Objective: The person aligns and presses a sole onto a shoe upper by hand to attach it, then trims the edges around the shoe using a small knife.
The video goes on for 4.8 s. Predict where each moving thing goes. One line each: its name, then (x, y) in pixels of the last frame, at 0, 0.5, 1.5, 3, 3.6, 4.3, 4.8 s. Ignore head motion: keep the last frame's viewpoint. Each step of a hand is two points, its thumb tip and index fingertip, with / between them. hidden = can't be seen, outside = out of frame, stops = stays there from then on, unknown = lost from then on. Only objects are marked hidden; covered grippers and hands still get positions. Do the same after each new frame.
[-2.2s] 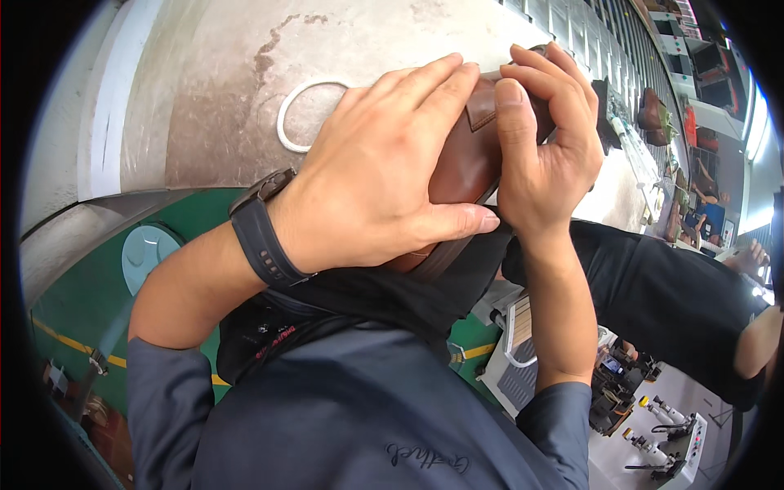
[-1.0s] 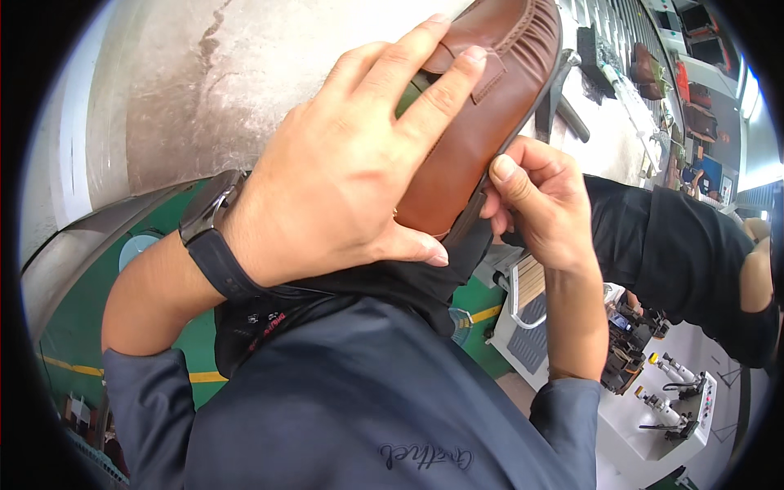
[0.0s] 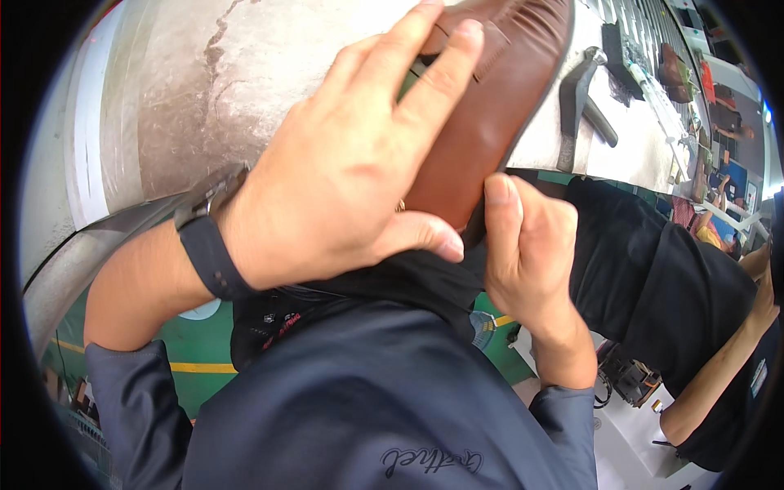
brown leather loafer on green last: (480, 116) (414, 78) (399, 84) (413, 287) (414, 292) (408, 295) (394, 272)
left hand: (466, 189)/(477, 30) (421, 207)/(374, 60) (379, 203)/(360, 50) (477, 168)/(500, 146) (481, 160)/(490, 144) (510, 148)/(495, 147) (471, 104)/(448, 110)
right hand: (479, 177)/(493, 218) (444, 121)/(511, 5) (416, 152)/outside (473, 245)/(462, 194) (508, 229)/(492, 176) (520, 68)/(445, 68) (481, 38)/(391, 28)

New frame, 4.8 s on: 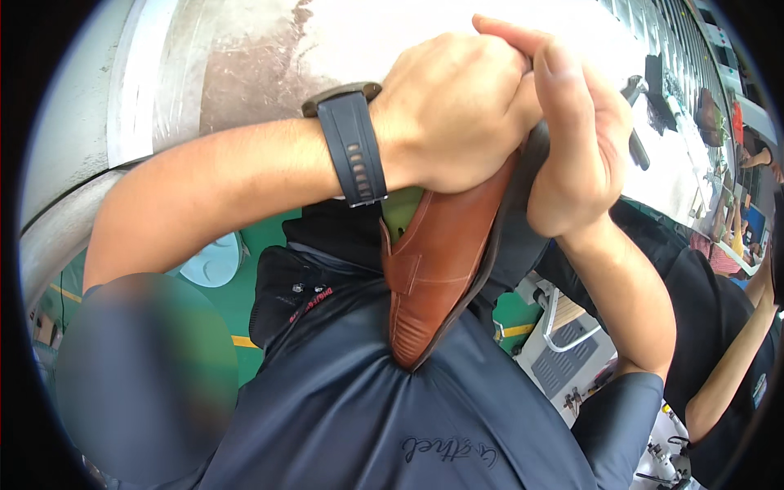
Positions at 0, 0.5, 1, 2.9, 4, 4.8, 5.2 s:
brown leather loafer on green last: (451, 243) (448, 234) (455, 194) (446, 182) (462, 184) (469, 181) (480, 165)
left hand: (532, 105)/(509, 108) (531, 111)/(518, 102) (392, 291)/(445, 238) (401, 245)/(442, 252) (411, 244)/(449, 240) (418, 266)/(461, 259) (423, 242)/(468, 232)
right hand: (562, 53)/(477, 29) (501, 235)/(529, 249) (489, 237)/(515, 256) (481, 252)/(422, 222) (501, 244)/(429, 209) (476, 305)/(454, 194) (513, 241)/(449, 170)

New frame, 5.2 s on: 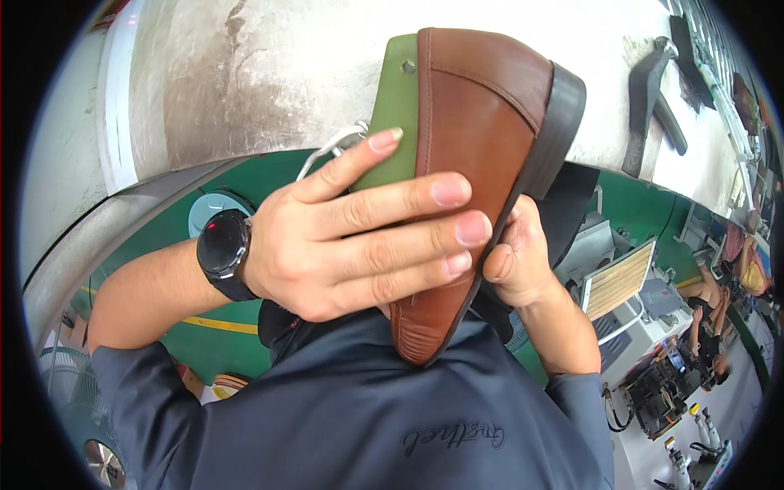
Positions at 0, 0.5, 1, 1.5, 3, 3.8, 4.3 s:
brown leather loafer on green last: (466, 159) (462, 153) (457, 232) hidden hidden hidden outside
left hand: (400, 257)/(449, 247) (402, 326)/(459, 232) (518, 52)/(493, 65) unknown
right hand: (502, 264)/(436, 165) (500, 157)/(442, 152) (631, 122)/(592, 100) unknown

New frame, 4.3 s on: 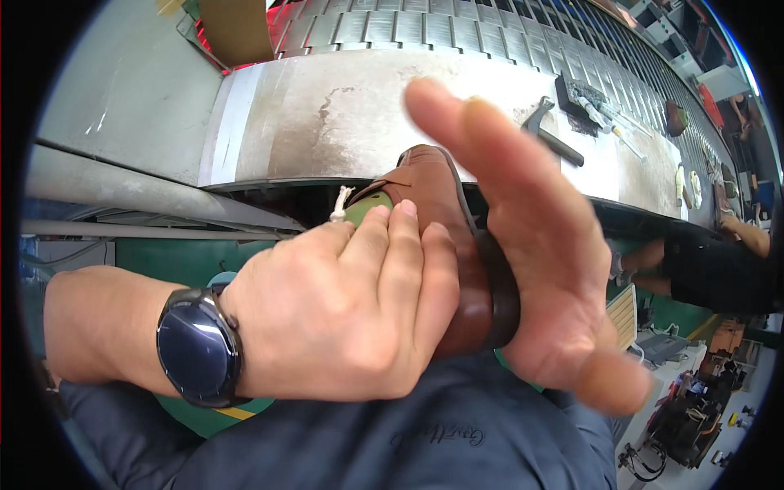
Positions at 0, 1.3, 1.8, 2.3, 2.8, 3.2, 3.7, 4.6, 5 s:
brown leather loafer on green last: (447, 239) (440, 135) (438, 135) (433, 124) (442, 110) (452, 183) (442, 187) (424, 102) (415, 98)
left hand: (388, 273)/(417, 221) (410, 176)/(434, 167) (410, 174)/(437, 168) (402, 177)/(427, 173) (412, 167)/(443, 144) (430, 132)/(412, 74) (459, 190)/(434, 92) (340, 147)/(321, 107) (337, 205)/(313, 181)
right hand: (665, 414)/(508, 85) (461, 170)/(454, 205) (453, 169)/(470, 213) (451, 144)/(463, 194) (439, 194)/(471, 119) (439, 270)/(494, 200) (429, 257)/(475, 221) (481, 199)/(496, 190) (467, 184)/(473, 164)

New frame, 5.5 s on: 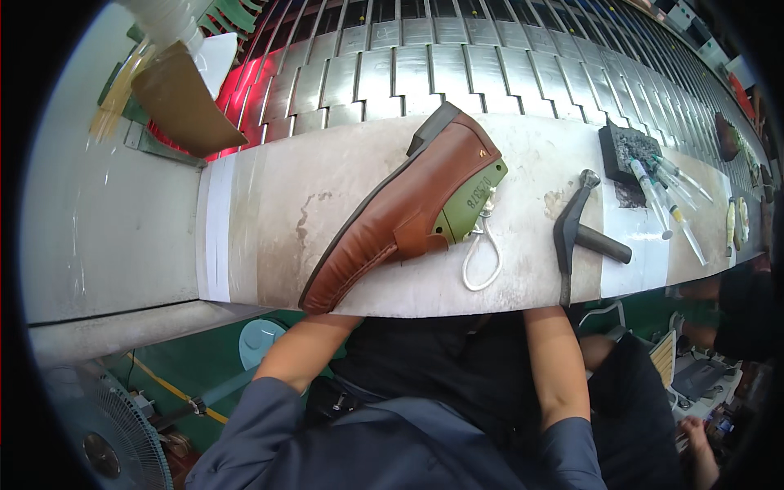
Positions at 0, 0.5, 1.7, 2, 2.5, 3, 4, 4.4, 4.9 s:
brown leather loafer on green last: (407, 208) (407, 208) (407, 208) (407, 208) (405, 331) (419, 356) (417, 354) (425, 361) (433, 361)
small red-handled knife: hidden hidden (497, 308) (504, 390) (496, 375) (481, 388) (459, 383) stops
right hand: (497, 235)/(505, 211) (482, 239)/(489, 215) (513, 323)/(511, 320) (510, 399)/(504, 381) (496, 392)/(506, 368) (479, 399)/(490, 381) (462, 387)/(469, 390) (451, 390)/(463, 390) (454, 390)/(456, 391)

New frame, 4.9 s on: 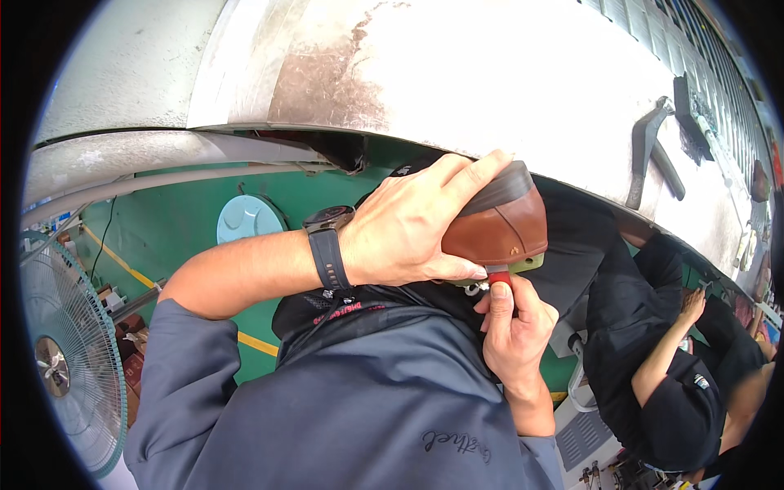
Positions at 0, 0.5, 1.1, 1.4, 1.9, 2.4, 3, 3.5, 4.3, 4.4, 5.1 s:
brown leather loafer on green last: (490, 227) (493, 226) (479, 220) (465, 219) (461, 217) (461, 215) (421, 147) (465, 105) (467, 118) (468, 117) (489, 117)
small red-handled knife: (499, 276) (503, 273) (506, 283) (524, 291) (510, 290) (509, 278) (570, 289) (552, 228) (516, 217) (516, 215) (527, 193)
left hand: (470, 269)/(502, 147) (475, 264)/(505, 154) (469, 267)/(509, 155) (461, 261)/(499, 139) (460, 260)/(496, 134) (462, 268)/(498, 138) (429, 95)/(447, 23) (430, 175)/(420, 116) (448, 237)/(415, 82) (447, 235)/(413, 82) (446, 221)/(423, 82)
right hand: (491, 278)/(491, 282) (496, 273)/(495, 278) (509, 288)/(508, 284) (531, 297)/(520, 292) (514, 298)/(510, 295) (507, 282)/(507, 285) (540, 300)/(556, 304) (532, 259)/(562, 218) (512, 234)/(525, 206) (511, 231)/(526, 203) (518, 204)/(530, 170)

